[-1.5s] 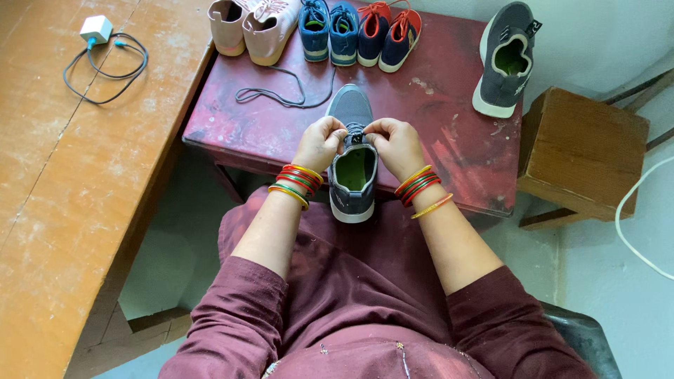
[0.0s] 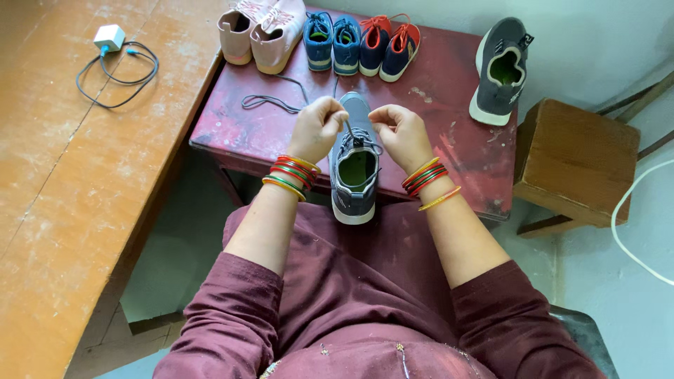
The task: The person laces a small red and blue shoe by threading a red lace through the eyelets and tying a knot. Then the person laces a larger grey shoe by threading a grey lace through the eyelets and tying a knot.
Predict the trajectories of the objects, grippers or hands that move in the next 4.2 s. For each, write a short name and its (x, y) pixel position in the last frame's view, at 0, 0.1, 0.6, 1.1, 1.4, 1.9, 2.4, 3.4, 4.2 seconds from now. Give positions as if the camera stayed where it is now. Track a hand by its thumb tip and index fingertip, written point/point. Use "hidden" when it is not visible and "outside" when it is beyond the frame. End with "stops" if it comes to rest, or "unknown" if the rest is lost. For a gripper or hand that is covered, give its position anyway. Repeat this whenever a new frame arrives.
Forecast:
grey shoelace: (352, 133) (352, 128) (369, 136) (366, 132) (369, 131) (366, 132) (358, 136) stops
left hand: (345, 114)/(342, 116) (345, 102)/(342, 106) (362, 123)/(358, 125) (373, 176)/(364, 176) (366, 170)/(370, 165) (362, 172)/(367, 168) (340, 116)/(340, 116) (349, 135)/(350, 135) (349, 138)/(351, 139)
right hand: (373, 126)/(369, 117) (367, 126)/(367, 115) (374, 110)/(371, 105) (391, 111)/(385, 109) (396, 109)/(390, 108) (399, 114)/(393, 114) (402, 108)/(396, 109) (399, 112)/(402, 100) (364, 142)/(361, 138)

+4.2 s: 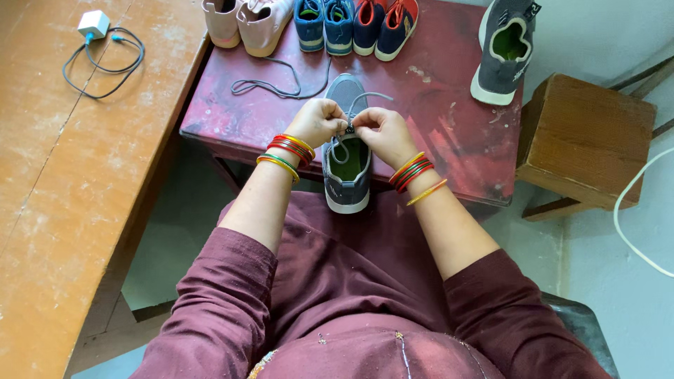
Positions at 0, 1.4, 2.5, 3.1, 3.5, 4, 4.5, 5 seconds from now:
grey shoelace: (350, 118) (349, 128) (360, 126) (349, 125) (349, 126) (354, 132) (361, 117) (354, 116)
left hand: (342, 125)/(344, 126) (343, 122)/(353, 98) (333, 129)/(316, 128) (325, 136)/(326, 133) (312, 127)/(310, 132) (324, 99)/(331, 102) (369, 96)/(372, 101) (360, 120)/(365, 99)
right hand: (357, 129)/(354, 124) (358, 126)/(355, 119) (439, 119)/(434, 115) (363, 133)/(363, 122) (381, 128)/(379, 129) (399, 104)/(394, 99) (368, 88)/(371, 71) (362, 96)/(361, 82)

